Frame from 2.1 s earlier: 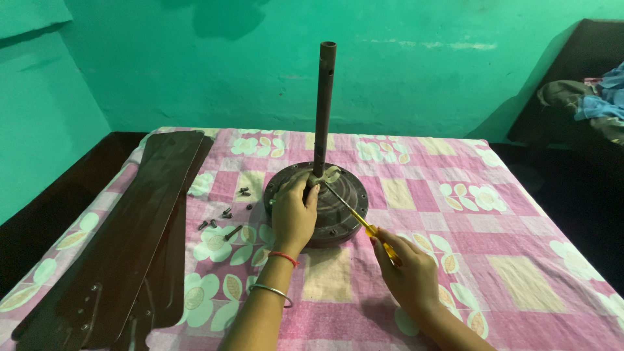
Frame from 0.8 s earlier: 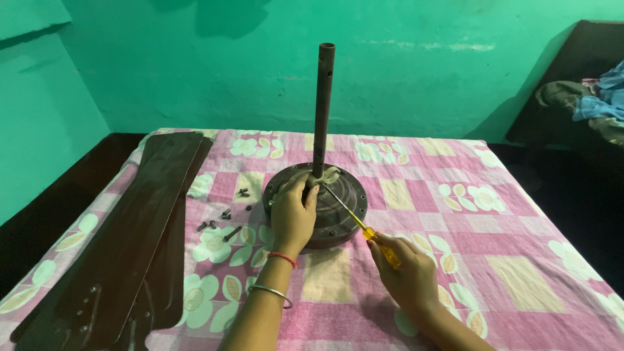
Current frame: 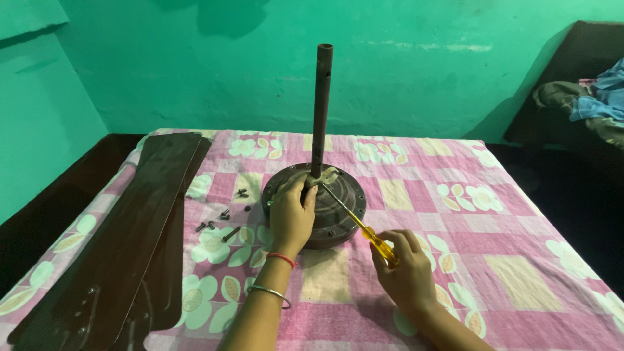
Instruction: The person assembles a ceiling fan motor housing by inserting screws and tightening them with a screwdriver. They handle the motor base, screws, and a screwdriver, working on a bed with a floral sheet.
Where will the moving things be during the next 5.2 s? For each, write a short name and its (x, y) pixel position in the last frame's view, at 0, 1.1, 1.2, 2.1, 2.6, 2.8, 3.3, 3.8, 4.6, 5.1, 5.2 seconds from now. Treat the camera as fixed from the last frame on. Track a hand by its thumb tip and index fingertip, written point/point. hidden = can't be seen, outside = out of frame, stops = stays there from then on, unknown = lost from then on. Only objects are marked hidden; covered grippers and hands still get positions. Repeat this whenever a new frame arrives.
right hand: (372, 246)/(380, 236) (371, 244)/(378, 234) (371, 248)/(377, 236) (371, 244)/(379, 234) (368, 246)/(376, 229) (368, 246)/(374, 233) (368, 245)/(374, 235) (377, 237)/(378, 221) (371, 249)/(365, 226) stops

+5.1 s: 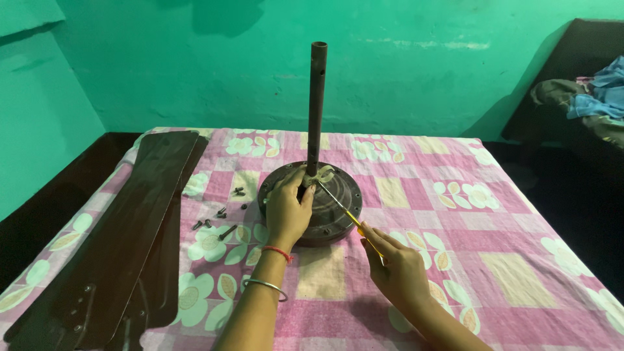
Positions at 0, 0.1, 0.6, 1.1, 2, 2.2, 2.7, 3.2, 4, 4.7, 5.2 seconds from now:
yellow-handled screwdriver: (360, 227) (361, 228) (374, 247) (377, 292) stops
brown fan motor housing with downrod: (315, 202) (315, 202) (316, 202) (317, 201) (314, 203) (310, 202) (311, 202) (308, 201) (298, 202) (306, 198) (307, 199)
left hand: (313, 187)/(308, 166) (313, 186)/(309, 167) (313, 188)/(310, 169) (313, 190)/(307, 167) (268, 206)/(259, 191) (272, 216)/(255, 203) (268, 210)/(257, 202) (261, 205)/(252, 198) (266, 209)/(251, 195) (271, 212)/(254, 208) (267, 200)/(255, 195)
right hand: (364, 245)/(361, 223) (363, 243)/(361, 222) (385, 257)/(374, 244) (379, 258)/(370, 248) (358, 203)/(347, 201) (356, 191)/(345, 187) (356, 205)/(348, 192) (351, 202)/(344, 193) (299, 167)/(307, 160) (304, 168)/(301, 162) (313, 144)/(304, 132)

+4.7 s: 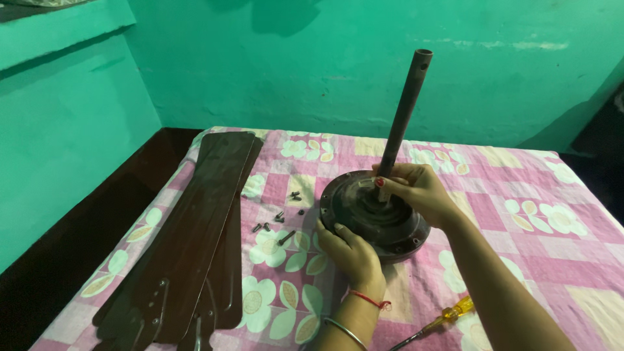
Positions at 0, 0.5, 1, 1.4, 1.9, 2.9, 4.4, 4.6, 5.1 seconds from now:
left hand: (337, 224)/(318, 217) (331, 210)/(317, 203) (332, 207)/(320, 201) (329, 208)/(322, 200) (332, 211)/(321, 203) (325, 202)/(323, 196) (325, 209)/(322, 204) (327, 211)/(325, 208) (296, 207)/(295, 215)
right hand: (378, 181)/(372, 174) (393, 157)/(382, 143) (388, 155)/(387, 141) (389, 93)/(402, 127) (385, 97)/(401, 127) (380, 118)/(395, 138) (390, 182)/(379, 176) (387, 187)/(375, 186) (389, 194)/(415, 165)

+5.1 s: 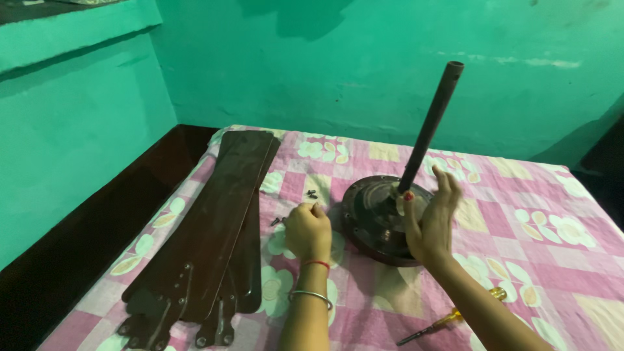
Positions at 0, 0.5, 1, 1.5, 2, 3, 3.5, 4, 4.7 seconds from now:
brown fan motor housing with downrod: (390, 218) (390, 218) (390, 218) (390, 218) (390, 218) (390, 218) (402, 219) stops
long dark bolt: hidden hidden hidden (303, 213) (300, 212) (384, 173) (392, 177) (400, 174) (411, 174)
small dark nut: hidden hidden hidden hidden hidden (439, 197) (427, 186) (414, 175) (419, 177)
left hand: (318, 204)/(315, 211) (304, 227)/(292, 223) (299, 232)/(295, 224) (303, 212)/(300, 212) (310, 210)/(306, 203) (383, 172)/(379, 167) (389, 177)/(383, 170) (399, 177)/(394, 173) (405, 178)/(405, 175)
right hand: (411, 194)/(438, 168) (325, 224)/(316, 213) (318, 220)/(318, 221) (325, 216)/(313, 209) (376, 230)/(369, 222) (443, 201)/(443, 195) (419, 175)/(417, 165) (421, 181)/(420, 169) (424, 182)/(423, 171)

